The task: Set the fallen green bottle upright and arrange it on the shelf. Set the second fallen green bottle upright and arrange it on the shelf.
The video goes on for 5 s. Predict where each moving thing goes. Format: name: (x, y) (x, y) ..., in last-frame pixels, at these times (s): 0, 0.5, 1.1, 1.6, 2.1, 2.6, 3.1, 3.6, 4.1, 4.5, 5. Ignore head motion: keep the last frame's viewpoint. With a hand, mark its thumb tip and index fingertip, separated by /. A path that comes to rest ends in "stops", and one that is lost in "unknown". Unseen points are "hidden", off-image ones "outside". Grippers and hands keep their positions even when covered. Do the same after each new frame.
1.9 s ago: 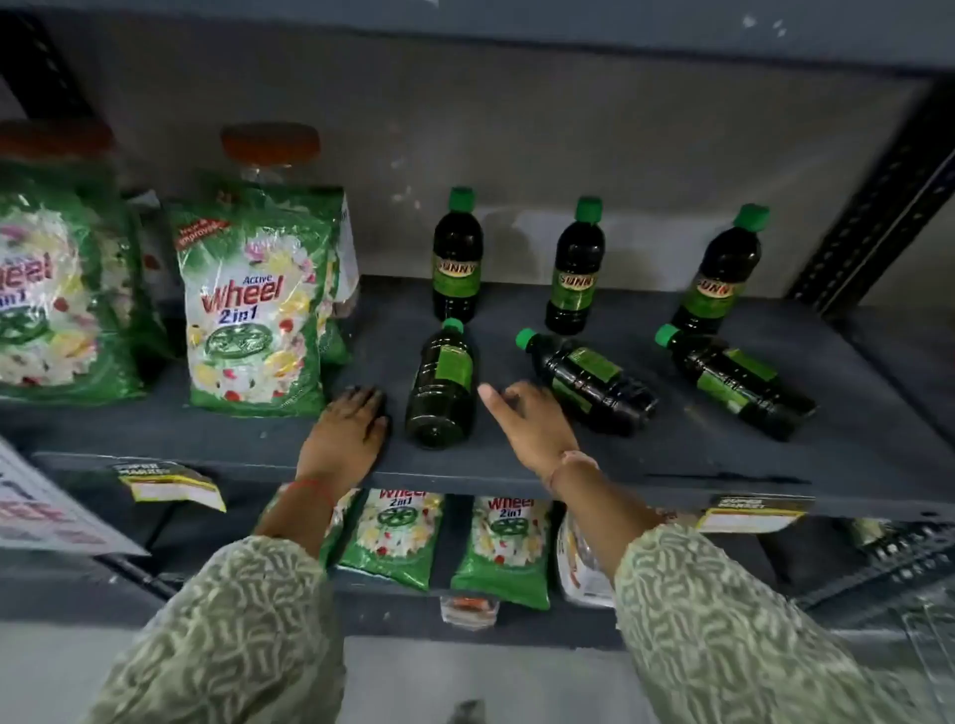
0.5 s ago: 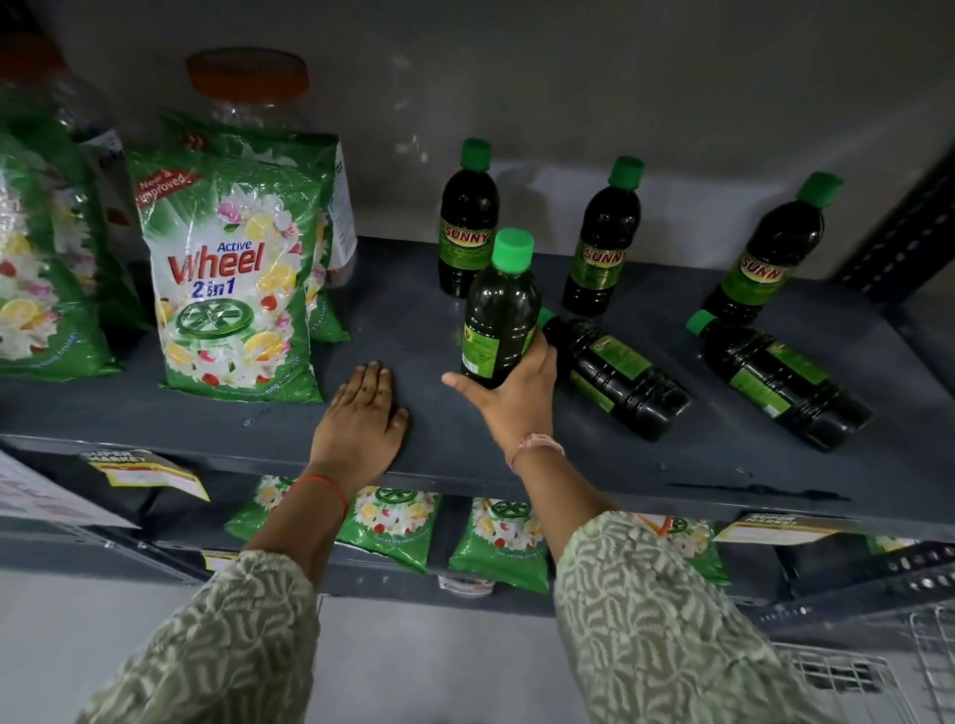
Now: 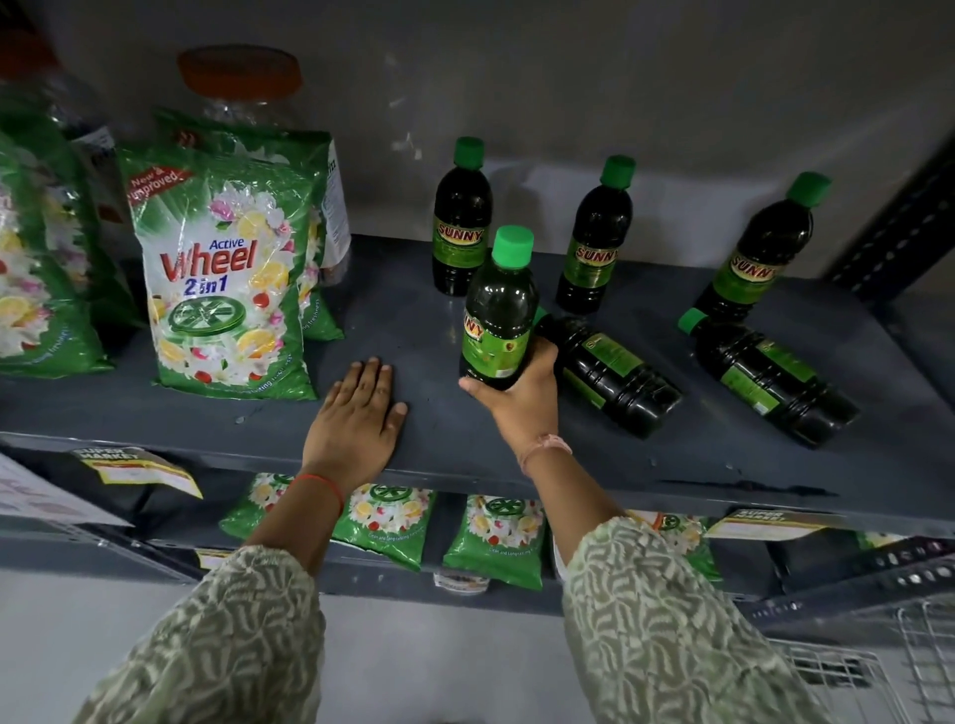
dark Sunny bottle with green cap: (498, 313) (496, 310) (515, 358) (518, 379) stops
dark Sunny bottle with green cap: (606, 372) (606, 372) (606, 372) (606, 372) (606, 372) (597, 367) (604, 313) (613, 323) (607, 323) (612, 326) (617, 377)
left hand: (399, 398)/(384, 357) (400, 399)/(383, 357) (399, 400)/(383, 359) (400, 399)/(383, 359) (402, 400)/(385, 360) (430, 394)/(410, 356) (429, 394)/(411, 354) (428, 395)/(410, 356) (429, 394)/(409, 355) (428, 394)/(410, 355) (437, 399)/(424, 360)
right hand: (460, 382)/(514, 344) (460, 379)/(505, 342) (500, 434)/(524, 391) (511, 459)/(528, 407) (517, 460)/(527, 406) (576, 400)/(612, 367) (558, 370)/(614, 336) (585, 386)/(626, 348) (586, 392)/(619, 355) (572, 403)/(618, 356) (579, 453)/(612, 422)

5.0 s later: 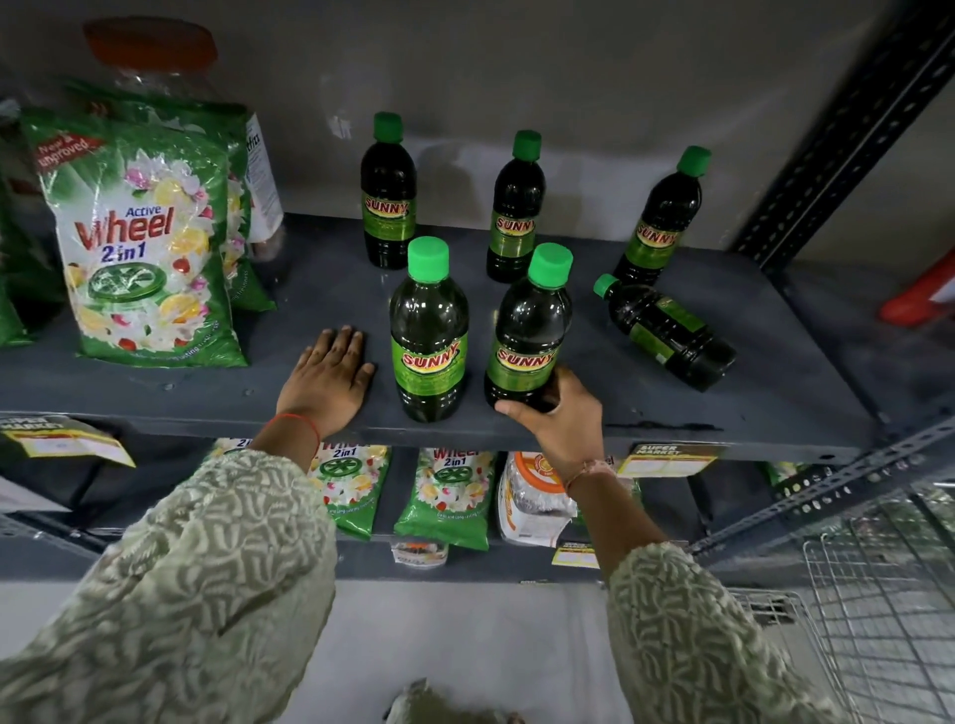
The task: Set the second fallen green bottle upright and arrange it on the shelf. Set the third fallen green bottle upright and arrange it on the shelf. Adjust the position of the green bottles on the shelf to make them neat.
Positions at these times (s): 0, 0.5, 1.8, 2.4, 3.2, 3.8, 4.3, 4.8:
dark Sunny bottle with green cap: (667, 331) (667, 331) (633, 293) (620, 297) (613, 298) (625, 350) stops
left hand: (367, 362)/(356, 327) (371, 368)/(358, 333) (375, 369)/(367, 333) (375, 369)/(368, 334) (376, 369)/(370, 335) (377, 367)/(368, 333) (348, 379)/(335, 366) (551, 421)/(489, 367)
right hand: (496, 402)/(528, 375) (498, 416)/(531, 384) (577, 344)/(655, 307) (586, 365)/(616, 325) (570, 366)/(614, 330) (579, 420)/(621, 385) (581, 432)/(627, 380) (584, 432)/(619, 387)

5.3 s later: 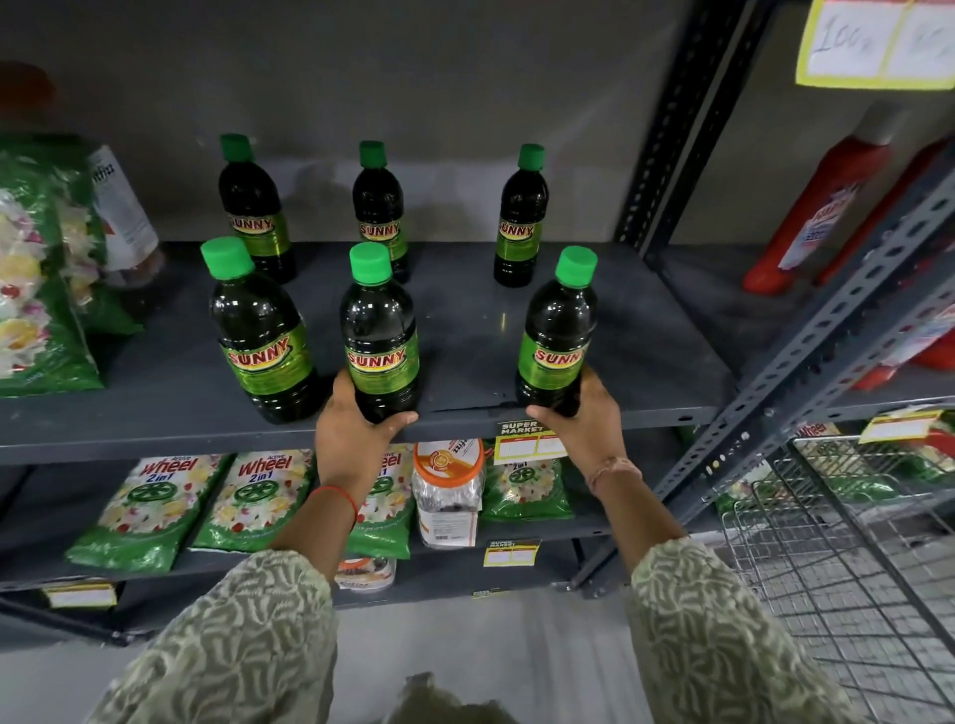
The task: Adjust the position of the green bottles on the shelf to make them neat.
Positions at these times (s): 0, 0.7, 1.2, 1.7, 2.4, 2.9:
dark Sunny bottle with green cap: (261, 334) (261, 334) (261, 334) (240, 338) (175, 341) (176, 340)
dark Sunny bottle with green cap: (379, 336) (401, 332) (408, 332) (420, 333) (398, 334) (400, 336)
left hand: (415, 412)/(363, 372) (436, 407)/(387, 376) (324, 417)/(207, 388) (296, 412)/(248, 377) (230, 427)/(187, 376) (229, 423)/(193, 376)
right hand: (528, 409)/(558, 372) (538, 410)/(572, 368) (403, 426)/(459, 352) (398, 414)/(434, 370) (380, 417)/(418, 369) (380, 415)/(419, 368)

